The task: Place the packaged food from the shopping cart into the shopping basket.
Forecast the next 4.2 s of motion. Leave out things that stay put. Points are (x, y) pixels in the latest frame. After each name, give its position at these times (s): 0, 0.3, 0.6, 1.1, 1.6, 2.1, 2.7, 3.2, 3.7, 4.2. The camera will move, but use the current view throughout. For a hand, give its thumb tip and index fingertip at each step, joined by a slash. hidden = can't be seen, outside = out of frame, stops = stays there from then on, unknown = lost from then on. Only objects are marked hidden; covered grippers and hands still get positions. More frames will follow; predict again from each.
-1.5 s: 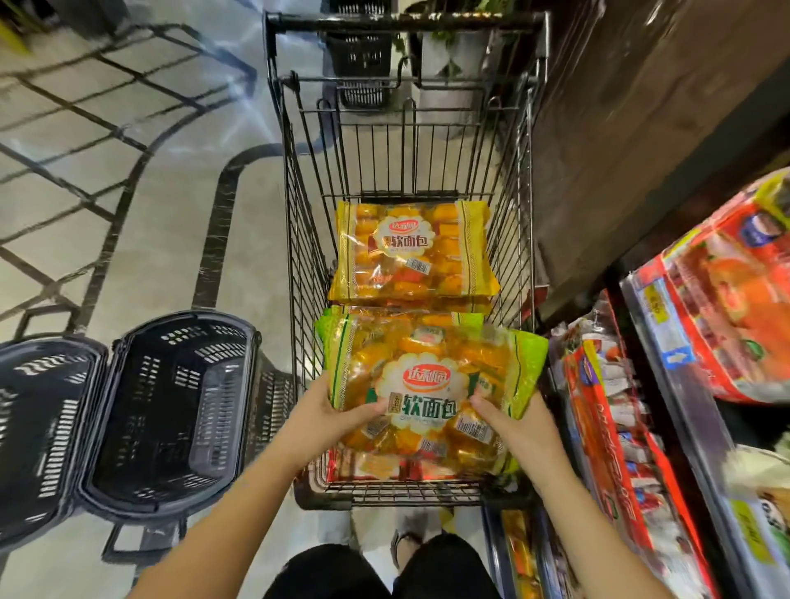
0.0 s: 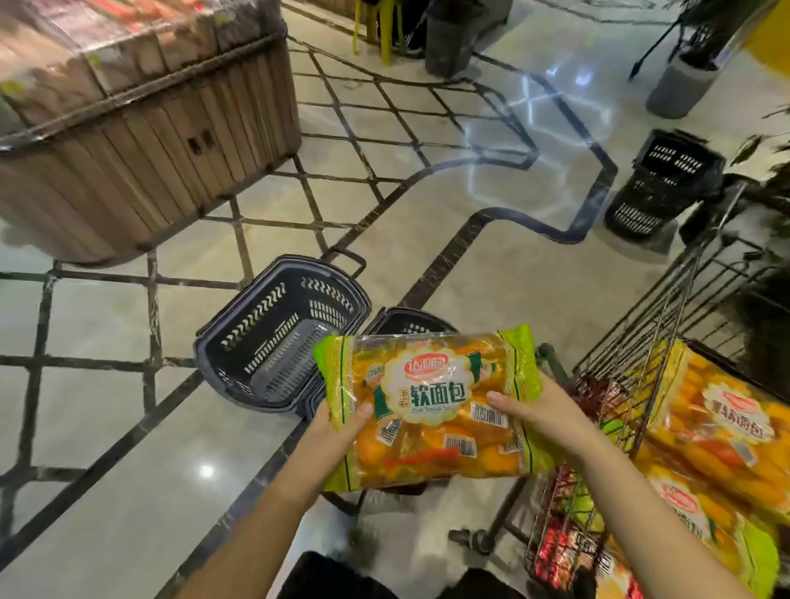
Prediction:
green-edged soft bread bag: (428, 405) (396, 386) (396, 392) (390, 406) (384, 412) (384, 413) (407, 406) stops
left hand: (376, 403)/(356, 389) (353, 388)/(344, 390) (371, 403)/(359, 414) (374, 422)/(365, 428) (371, 432)/(363, 445) (375, 432)/(360, 445) (419, 368)/(415, 345) (554, 417)/(565, 379) (682, 545)/(701, 497) (720, 549)/(707, 500)
right hand: (483, 401)/(491, 372) (437, 365)/(444, 347) (426, 364)/(431, 352) (410, 382)/(414, 374) (401, 397)/(404, 385) (404, 402)/(412, 379) (437, 371)/(446, 352) (607, 417)/(632, 391) (784, 585)/outside outside

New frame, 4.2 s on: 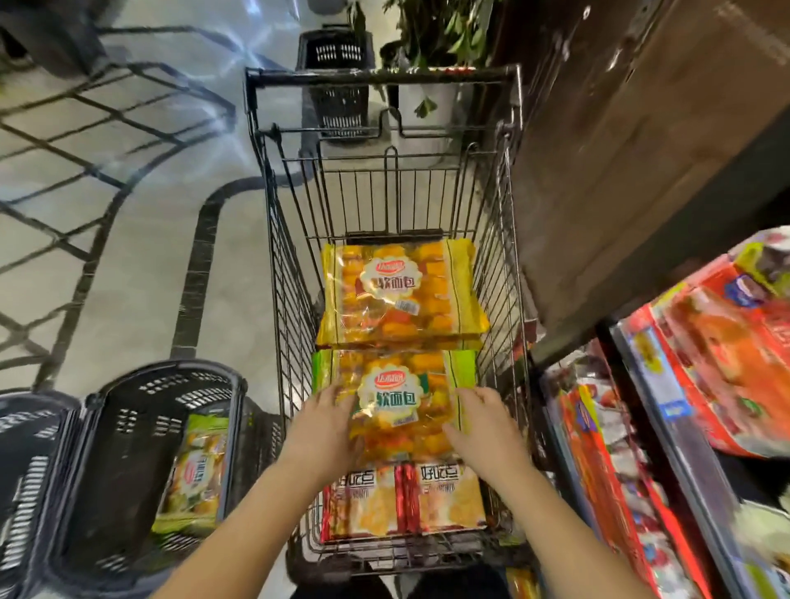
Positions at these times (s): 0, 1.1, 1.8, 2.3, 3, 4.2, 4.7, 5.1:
green-edged soft bread bag: (395, 401) (395, 403) (408, 394) (296, 421) outside (166, 477) (190, 480) (188, 479)
left hand: (368, 431)/(356, 390) (367, 414)/(342, 413) (350, 415)/(330, 390) (191, 464)/(184, 438) outside (153, 511)/(163, 524) (186, 516)/(189, 528) (185, 511)/(186, 533)
right hand: (444, 419)/(453, 383) (439, 402)/(475, 395) (472, 403)/(480, 374) (363, 406)/(398, 362) (3, 536)/(46, 483) (172, 436)/(171, 421) (192, 445)/(192, 427) (199, 449)/(196, 420)

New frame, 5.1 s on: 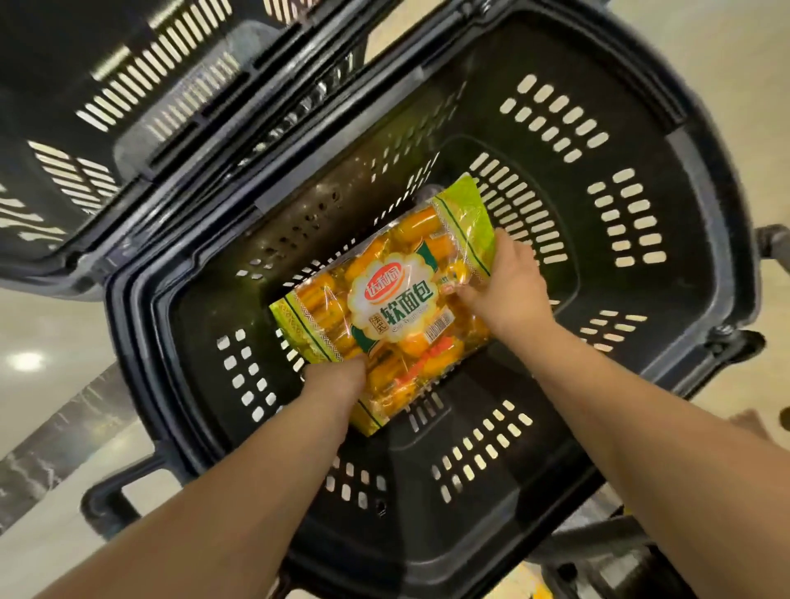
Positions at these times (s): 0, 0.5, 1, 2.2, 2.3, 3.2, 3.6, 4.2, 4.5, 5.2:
green-edged soft bread bag: (395, 303) (435, 338) stops
left hand: (363, 353)/(330, 366) (491, 348)/(457, 200) unknown
right hand: (456, 288)/(491, 234) (593, 384)/(646, 278) unknown

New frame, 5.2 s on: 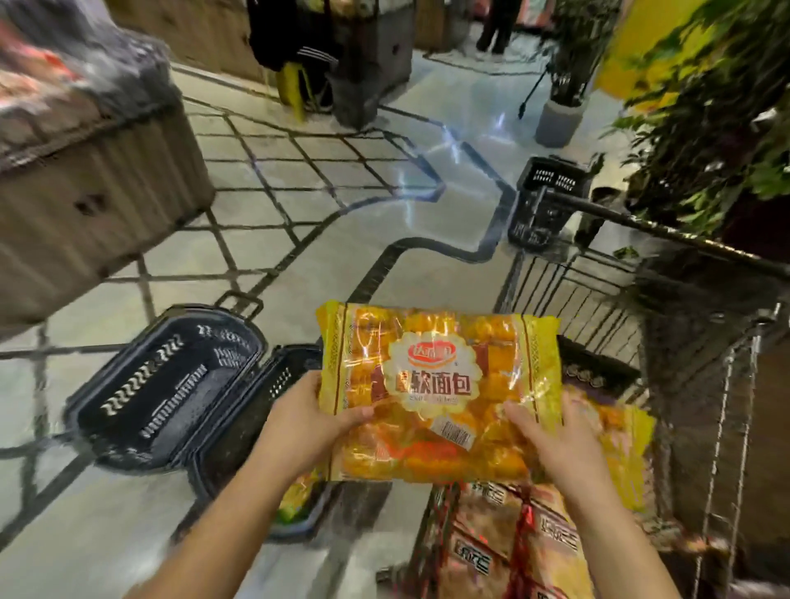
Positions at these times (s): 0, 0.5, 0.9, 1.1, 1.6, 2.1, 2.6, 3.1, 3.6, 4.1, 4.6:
yellow soft bread bag: (438, 393) (247, 421) (239, 407) (258, 414) (286, 445) (289, 454) (280, 440) (296, 436) stops
left hand: (377, 411)/(345, 386) (182, 468)/(163, 456) (206, 449)/(194, 444) (232, 442)/(226, 454) (268, 467)/(260, 480) (273, 477)/(259, 492) (271, 452)/(244, 446) (280, 351)/(282, 315) (405, 372)/(425, 323) (579, 457)/(582, 408) (600, 444)/(594, 399)
right hand: (497, 399)/(528, 388) (292, 391)/(318, 374) (272, 363)/(282, 350) (285, 371)/(291, 361) (304, 411)/(310, 400) (307, 421)/(315, 409) (309, 419)/(311, 396) (314, 350)/(330, 320) (452, 394)/(491, 360) (635, 488)/(659, 449) (655, 471)/(672, 447)

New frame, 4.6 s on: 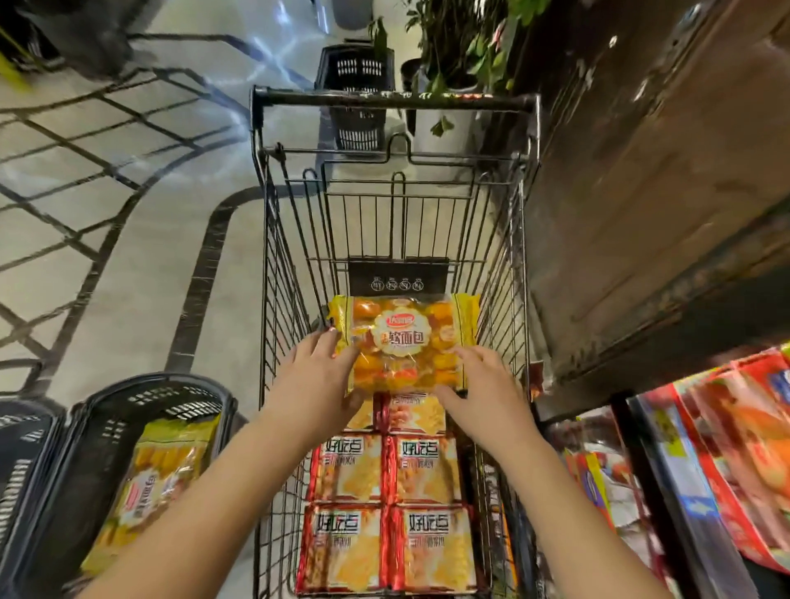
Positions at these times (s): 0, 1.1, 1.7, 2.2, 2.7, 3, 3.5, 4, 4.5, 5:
yellow soft bread bag: (404, 340) (403, 341) (399, 334) (356, 367) (99, 504) outside outside (93, 517) (133, 503) (118, 505)
left hand: (369, 386)/(360, 333) (374, 348)/(358, 343) (352, 332)/(333, 316) (275, 379)/(248, 349) outside outside outside (61, 567)/(87, 575) (117, 549)/(118, 562) (106, 551)/(88, 567)
right hand: (433, 382)/(453, 342) (429, 343)/(473, 341) (439, 342)/(480, 337) (424, 371)/(464, 332) (173, 467)/(238, 395) outside/(52, 477) outside (98, 469)/(111, 429) (136, 465)/(145, 434) (140, 468)/(131, 437)

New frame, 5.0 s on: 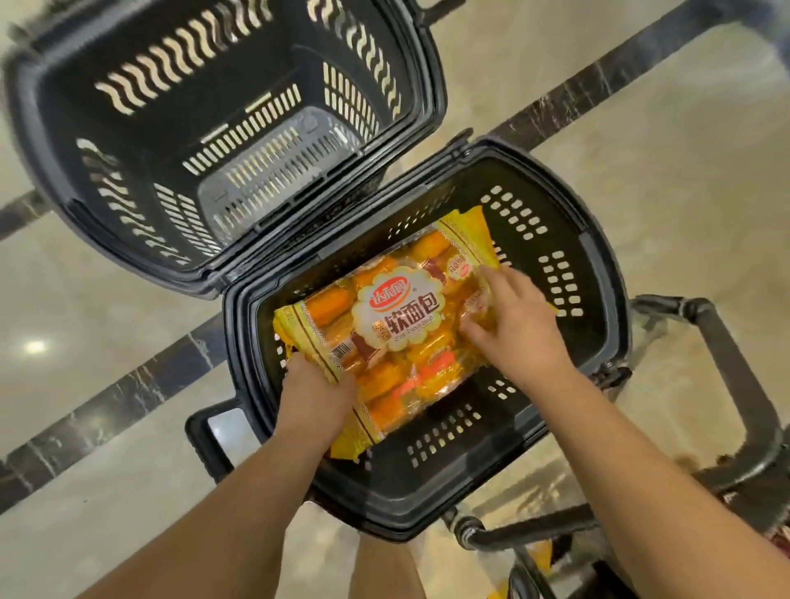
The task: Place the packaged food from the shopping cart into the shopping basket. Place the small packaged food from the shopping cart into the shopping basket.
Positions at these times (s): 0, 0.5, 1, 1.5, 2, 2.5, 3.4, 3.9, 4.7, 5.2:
yellow soft bread bag: (395, 327) (431, 344) stops
left hand: (349, 373)/(317, 361) (635, 339)/(642, 167) unknown
right hand: (462, 323)/(483, 264) (679, 377)/(757, 275) unknown

